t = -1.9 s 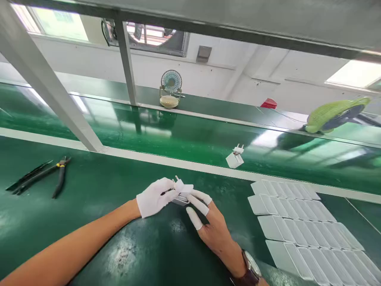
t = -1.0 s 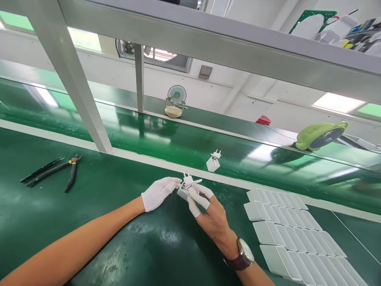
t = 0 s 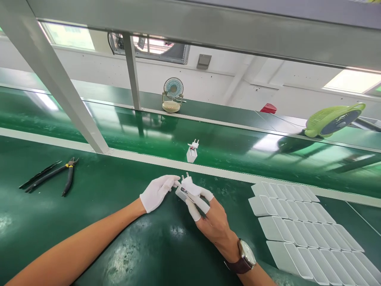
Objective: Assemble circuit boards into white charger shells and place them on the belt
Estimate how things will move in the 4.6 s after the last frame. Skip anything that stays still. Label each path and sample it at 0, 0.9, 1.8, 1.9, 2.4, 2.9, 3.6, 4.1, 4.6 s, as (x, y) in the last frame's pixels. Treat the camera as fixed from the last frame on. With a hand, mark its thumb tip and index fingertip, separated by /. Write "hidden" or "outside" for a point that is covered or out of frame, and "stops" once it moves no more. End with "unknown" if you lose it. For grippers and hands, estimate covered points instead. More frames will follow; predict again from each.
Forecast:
white charger with plug cap: (186, 189) (183, 199) (208, 204) (207, 193) (188, 142) (253, 166) stops
white charger shell: (258, 206) (258, 206) (258, 206) (258, 206) (258, 206) (258, 206) (258, 206) (258, 206) (247, 198)
left hand: (173, 178)/(180, 178) (185, 208)/(188, 183) (186, 198)/(180, 189) (183, 186)/(177, 178) (173, 146)/(167, 141) (191, 167)/(186, 161) (200, 172)/(199, 172) (258, 229)/(271, 230) (257, 208)/(260, 199)
right hand: (191, 200)/(185, 187) (192, 191)/(182, 188) (190, 223)/(176, 220) (181, 242)/(165, 245) (176, 238)/(168, 235) (214, 181)/(212, 171) (210, 181)/(206, 173) (207, 184)/(206, 174) (193, 188)/(194, 182)

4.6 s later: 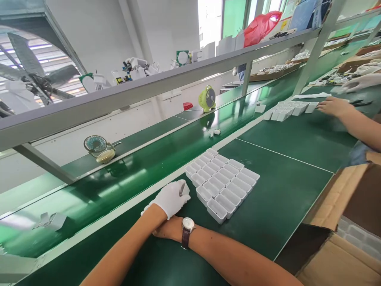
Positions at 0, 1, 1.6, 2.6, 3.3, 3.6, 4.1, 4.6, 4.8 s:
white charger shell: (184, 190) (130, 216) (132, 219) (130, 223) stops
circuit board with plug cap: (214, 133) (214, 133) (214, 133) (214, 133) (214, 133) (214, 133) (214, 133) (157, 168) (159, 175)
left hand: (185, 195)/(186, 185) (133, 219)/(127, 204) (133, 226)/(130, 208) (118, 215)/(128, 210) (115, 214)/(128, 210) (116, 214)/(129, 211) (121, 216)/(131, 211) stops
right hand: (142, 220)/(142, 213) (148, 224)/(139, 222) (145, 220)/(136, 222) (146, 221)/(136, 223) (129, 225)/(137, 244) unknown

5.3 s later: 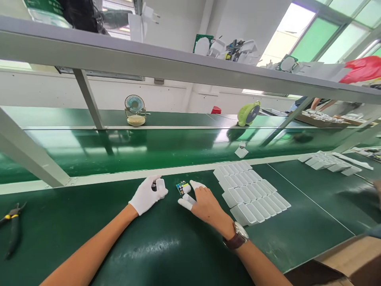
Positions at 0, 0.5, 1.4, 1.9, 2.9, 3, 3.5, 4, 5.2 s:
white charger shell: (161, 187) (160, 187) (157, 187) (163, 190) (164, 194) stops
circuit board with plug cap: (183, 188) (188, 188) (210, 185) (188, 173) (174, 172) (174, 172) (172, 172) (167, 175) (162, 179)
left hand: (163, 187)/(160, 177) (164, 193)/(160, 176) (164, 191)/(155, 175) (164, 196)/(164, 176) (169, 195)/(169, 181) (169, 195)/(169, 181) (169, 196)/(169, 182) (168, 197)/(168, 183) (168, 199)/(168, 184)
right hand: (183, 197)/(189, 187) (186, 192)/(185, 189) (184, 194)/(181, 186) (181, 193)/(181, 181) (177, 198)/(175, 184) stops

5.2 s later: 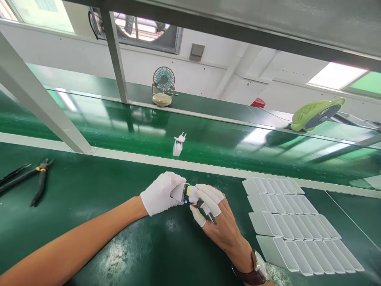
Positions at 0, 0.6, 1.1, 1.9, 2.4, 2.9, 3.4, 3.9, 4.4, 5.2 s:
white charger shell: (179, 193) (178, 193) (178, 193) (179, 193) (176, 183) (176, 182) (175, 180) (178, 190) (178, 194) (177, 194)
left hand: (182, 198)/(185, 181) (182, 199)/(185, 187) (181, 197)/(186, 183) (182, 198)/(185, 180) (184, 203)/(184, 171) (184, 204)/(187, 185) (179, 197)/(177, 165) (181, 196)/(185, 176) (182, 196)/(187, 179) (182, 194)/(189, 180)
right hand: (197, 204)/(196, 190) (196, 202)/(195, 187) (196, 202)/(197, 186) (198, 202)/(199, 186) (202, 202)/(208, 185) (198, 206)/(201, 192) (201, 201)/(207, 186) (197, 203)/(198, 189) (195, 204)/(197, 188) (192, 203)/(195, 189)

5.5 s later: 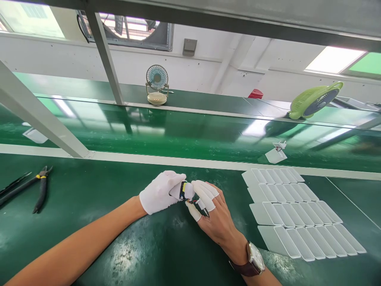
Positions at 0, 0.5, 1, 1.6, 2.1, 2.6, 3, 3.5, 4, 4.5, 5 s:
white charger shell: (176, 191) (175, 190) (173, 191) (174, 192) (176, 194) (181, 191) (181, 199) (169, 208) (159, 201) (167, 194) (171, 193)
circuit board with plug cap: (187, 191) (185, 191) (183, 192) (184, 192) (184, 195) (179, 185) (181, 190) (170, 202) (158, 194) (166, 189) (170, 189)
left hand: (180, 191)/(186, 176) (180, 192)/(185, 176) (181, 192)/(186, 176) (181, 194)/(186, 176) (180, 200)/(187, 176) (179, 188)/(182, 175) (178, 191)/(182, 173) (169, 198)/(171, 166) (169, 201)/(167, 169) (170, 196)/(170, 172) (171, 198)/(168, 169)
right hand: (192, 199)/(192, 184) (193, 199)/(193, 185) (193, 199)/(193, 184) (193, 199)/(193, 184) (188, 203)/(191, 183) (191, 200)/(186, 184) (183, 201)/(176, 188) (178, 201)/(170, 190) (177, 199)/(166, 189) (177, 199)/(168, 189) (181, 196)/(172, 187)

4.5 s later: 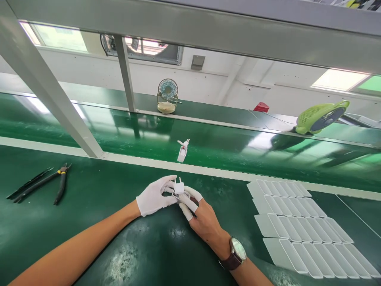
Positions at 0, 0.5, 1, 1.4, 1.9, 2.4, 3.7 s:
white charger shell: (179, 194) (183, 193) (191, 207) (185, 204) (179, 203) (168, 145) (161, 144)
circuit board with plug cap: (179, 189) (184, 188) (182, 192) (181, 195) (180, 199) (167, 141) (158, 139)
white charger shell: (277, 253) (277, 253) (277, 253) (277, 253) (277, 253) (277, 253) (259, 235)
left hand: (177, 199)/(177, 177) (177, 202)/(175, 174) (182, 206)/(187, 187) (182, 208)/(186, 186) (182, 206)/(180, 193) (164, 147)/(161, 144) (251, 244)/(240, 239)
right hand: (183, 203)/(176, 193) (187, 200)/(179, 191) (191, 194)/(181, 190) (189, 195)/(180, 189) (190, 208)/(183, 200) (176, 222)/(168, 215) (179, 208)/(181, 199)

